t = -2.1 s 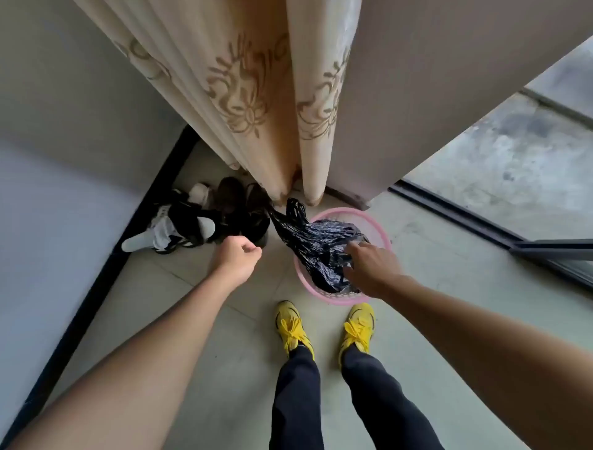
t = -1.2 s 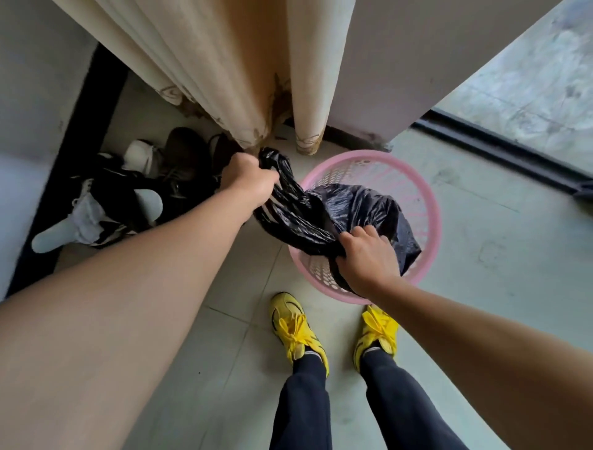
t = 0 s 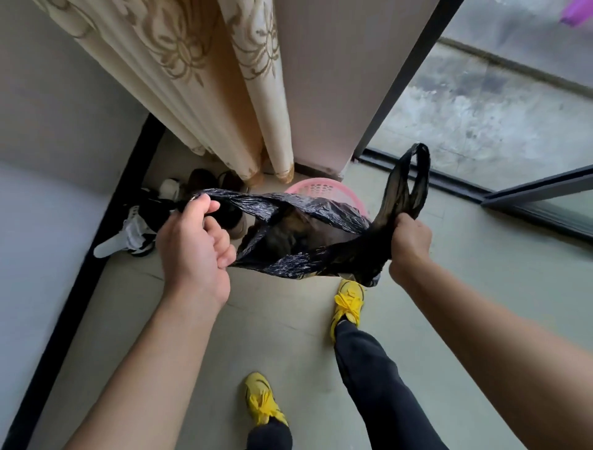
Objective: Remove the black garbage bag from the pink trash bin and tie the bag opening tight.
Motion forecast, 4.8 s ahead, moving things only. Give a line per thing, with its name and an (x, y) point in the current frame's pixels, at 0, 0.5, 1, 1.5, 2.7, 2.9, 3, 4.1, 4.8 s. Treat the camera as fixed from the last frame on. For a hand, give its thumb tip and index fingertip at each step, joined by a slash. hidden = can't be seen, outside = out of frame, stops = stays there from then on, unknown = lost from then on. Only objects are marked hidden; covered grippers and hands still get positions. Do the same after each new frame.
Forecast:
black garbage bag: (306, 238) (271, 350) (285, 326) (284, 310) (280, 310) (277, 315) (275, 318) (269, 331) (284, 337)
left hand: (206, 200)/(215, 209) (197, 292)/(198, 304) (244, 289)/(234, 277) (261, 268)/(268, 273) (258, 294)/(263, 294) (265, 286)/(267, 282) (261, 283)/(264, 280) (267, 301)/(264, 302) (282, 326)/(282, 320)
right hand: (397, 222)/(393, 223) (354, 308)/(349, 317) (313, 301)/(319, 291) (319, 283)/(314, 285) (298, 295)/(293, 291) (283, 311)/(282, 298) (283, 312)/(279, 299) (290, 313)/(286, 306) (303, 289)/(295, 286)

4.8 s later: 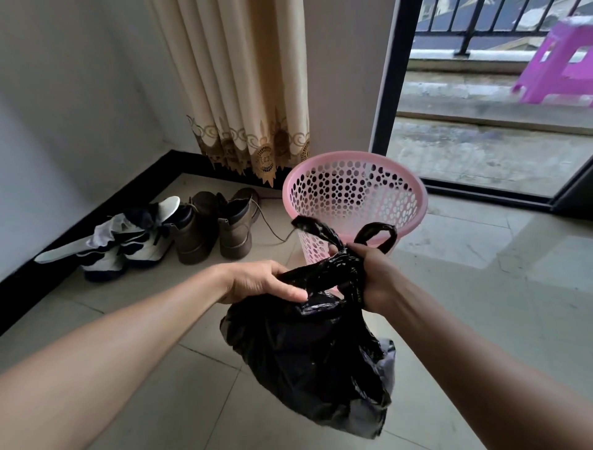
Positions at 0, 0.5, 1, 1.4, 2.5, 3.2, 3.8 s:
black garbage bag: (310, 351) (313, 338) (309, 345) (312, 336) (309, 325) (309, 324) (304, 319)
left hand: (306, 300)/(306, 302) (290, 274)/(303, 267) (306, 282)/(311, 296) (296, 273)/(292, 278) (268, 256)/(272, 247) (247, 247)/(264, 239) (231, 257)/(253, 260)
right hand: (340, 244)/(325, 247) (319, 250)/(304, 266) (350, 269)/(344, 253) (331, 259)/(336, 261) (337, 255)/(330, 258) (379, 258)/(380, 267) (357, 230)/(350, 259)

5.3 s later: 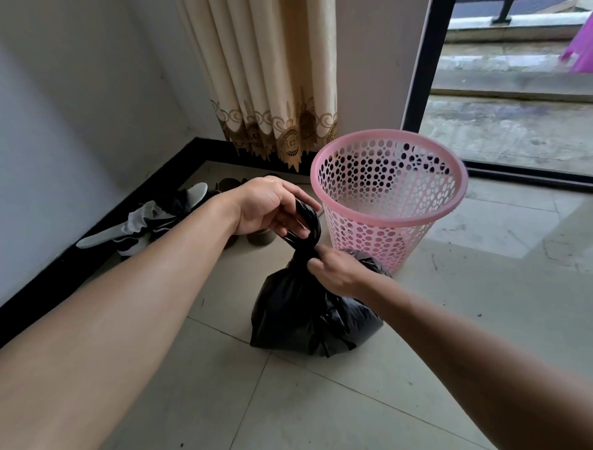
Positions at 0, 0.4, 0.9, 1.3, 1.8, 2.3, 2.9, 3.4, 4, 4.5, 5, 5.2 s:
black garbage bag: (310, 304) (312, 320) (314, 317) (327, 310) (332, 312) (320, 308) (328, 321) (323, 323) (331, 326) (331, 319) (330, 321) (329, 323)
left hand: (287, 215)/(319, 215) (290, 209)/(314, 208) (289, 244)/(299, 240) (276, 242)/(286, 228) (319, 276)/(319, 260) (310, 272)/(312, 274) (329, 292)/(328, 291) (301, 281)/(304, 286) (345, 274)/(352, 274) (338, 266)/(339, 269) (314, 279)/(312, 281) (311, 282)/(309, 287)
right hand: (310, 262)/(312, 260) (293, 265)/(318, 282) (317, 253)/(321, 277) (347, 266)/(341, 266) (338, 261)/(343, 264) (340, 272)/(341, 273) (381, 264)/(373, 266) (358, 255)/(353, 258) (383, 266)/(384, 266) (381, 254)/(385, 256) (394, 258)/(394, 260) (389, 263)/(388, 266)

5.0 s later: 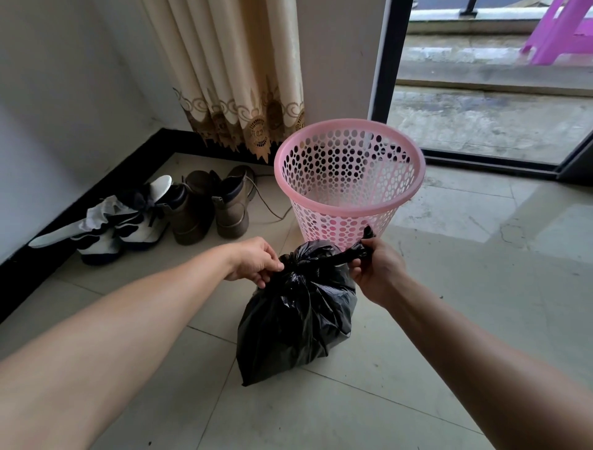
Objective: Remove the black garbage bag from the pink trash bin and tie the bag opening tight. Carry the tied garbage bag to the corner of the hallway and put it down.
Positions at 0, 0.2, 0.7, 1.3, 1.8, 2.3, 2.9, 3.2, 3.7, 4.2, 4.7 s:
black garbage bag: (296, 311) (295, 313) (296, 298) (449, 196) hidden hidden hidden hidden hidden hidden hidden
left hand: (280, 270)/(278, 272) (278, 273)/(275, 279) (263, 263)/(266, 262) (250, 210)/(264, 211) unknown
right hand: (358, 246)/(358, 248) (353, 252)/(352, 254) (327, 291)/(344, 292) (526, 161)/(547, 208) unknown

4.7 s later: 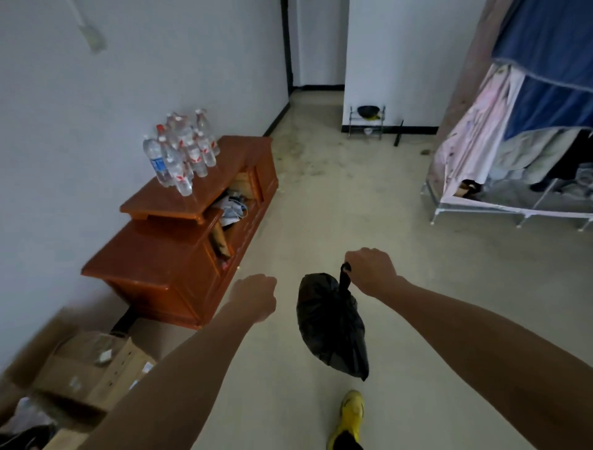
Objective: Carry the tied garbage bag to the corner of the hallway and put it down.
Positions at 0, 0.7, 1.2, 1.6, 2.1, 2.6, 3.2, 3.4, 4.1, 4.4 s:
black garbage bag: (332, 323) (321, 180) (307, 130) (324, 107) (321, 90) (317, 77) (313, 65) (310, 60) (309, 54) (305, 57)
left hand: (271, 291)/(271, 287) (279, 159)/(279, 161) (292, 111)/(291, 113) (298, 94)/(298, 95) (300, 79)/(300, 81) (302, 67)/(301, 69) (295, 60)/(296, 58) (294, 55)/(294, 54) stops
right hand: (350, 262)/(355, 265) (323, 152)/(330, 150) (321, 109)/(326, 109) (323, 86)/(327, 90) (325, 71)/(329, 75) (317, 63)/(321, 66) (313, 54)/(316, 56) (312, 49)/(315, 51) (308, 48)/(310, 48) (305, 52)/(307, 52)

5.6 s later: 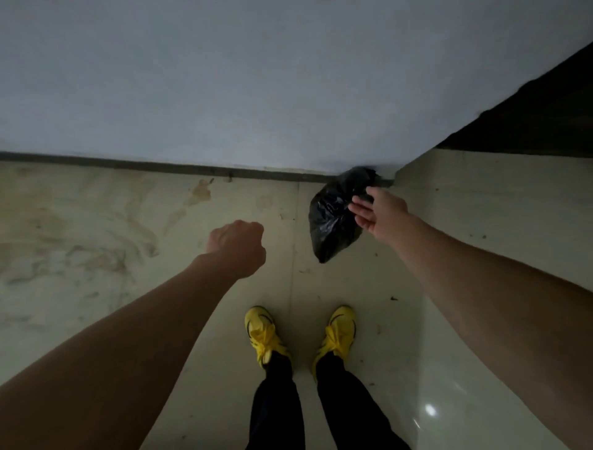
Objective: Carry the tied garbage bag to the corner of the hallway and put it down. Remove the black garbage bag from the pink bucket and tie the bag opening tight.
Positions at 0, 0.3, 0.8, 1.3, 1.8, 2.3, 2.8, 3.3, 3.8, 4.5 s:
black garbage bag: (337, 213) (322, 211) (325, 212) (325, 212) (325, 212) hidden hidden hidden hidden hidden
left hand: (257, 239)/(257, 236) (262, 239)/(261, 237) (239, 239)/(240, 239) outside unknown
right hand: (366, 192)/(360, 196) (350, 176)/(346, 180) (335, 187)/(345, 185) (153, 254)/(179, 254) unknown

